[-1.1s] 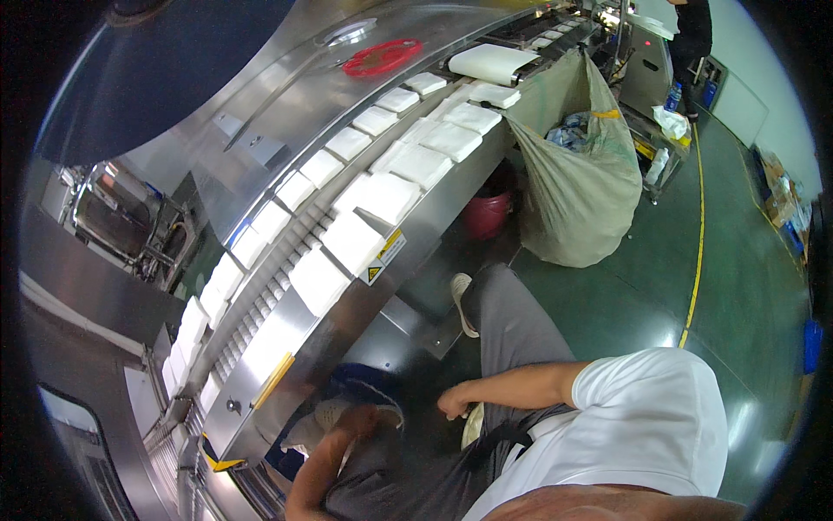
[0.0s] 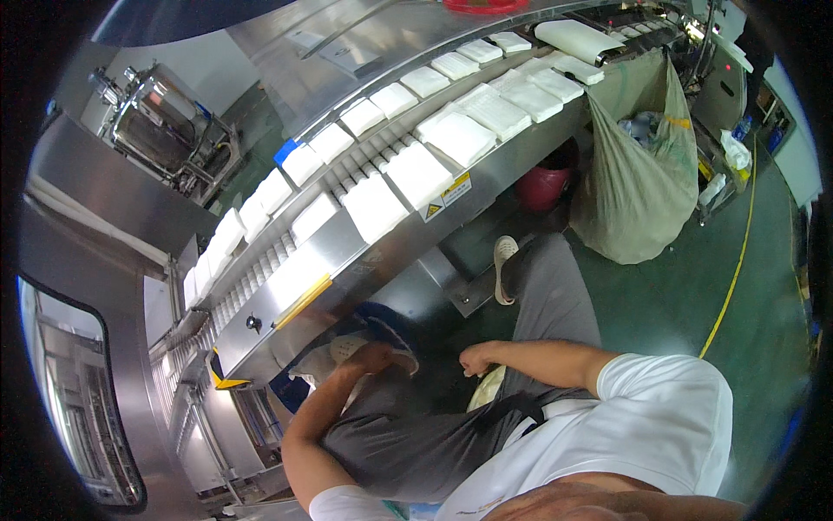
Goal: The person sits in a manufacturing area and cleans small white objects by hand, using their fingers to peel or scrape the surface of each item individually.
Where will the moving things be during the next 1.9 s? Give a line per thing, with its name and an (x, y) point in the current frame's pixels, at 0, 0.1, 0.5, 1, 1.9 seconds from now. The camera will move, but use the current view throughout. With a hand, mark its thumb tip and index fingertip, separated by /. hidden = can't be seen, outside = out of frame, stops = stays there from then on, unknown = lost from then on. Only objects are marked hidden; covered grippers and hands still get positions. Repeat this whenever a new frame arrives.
left hand: (395, 359)/(390, 359) (394, 359)/(390, 358) (380, 367)/(379, 363) (479, 335)/(484, 323) (493, 322)/(480, 322)
right hand: (468, 376)/(478, 372) (468, 376)/(480, 372) (454, 367)/(462, 363) (444, 343)/(440, 337) (473, 331)/(475, 326)

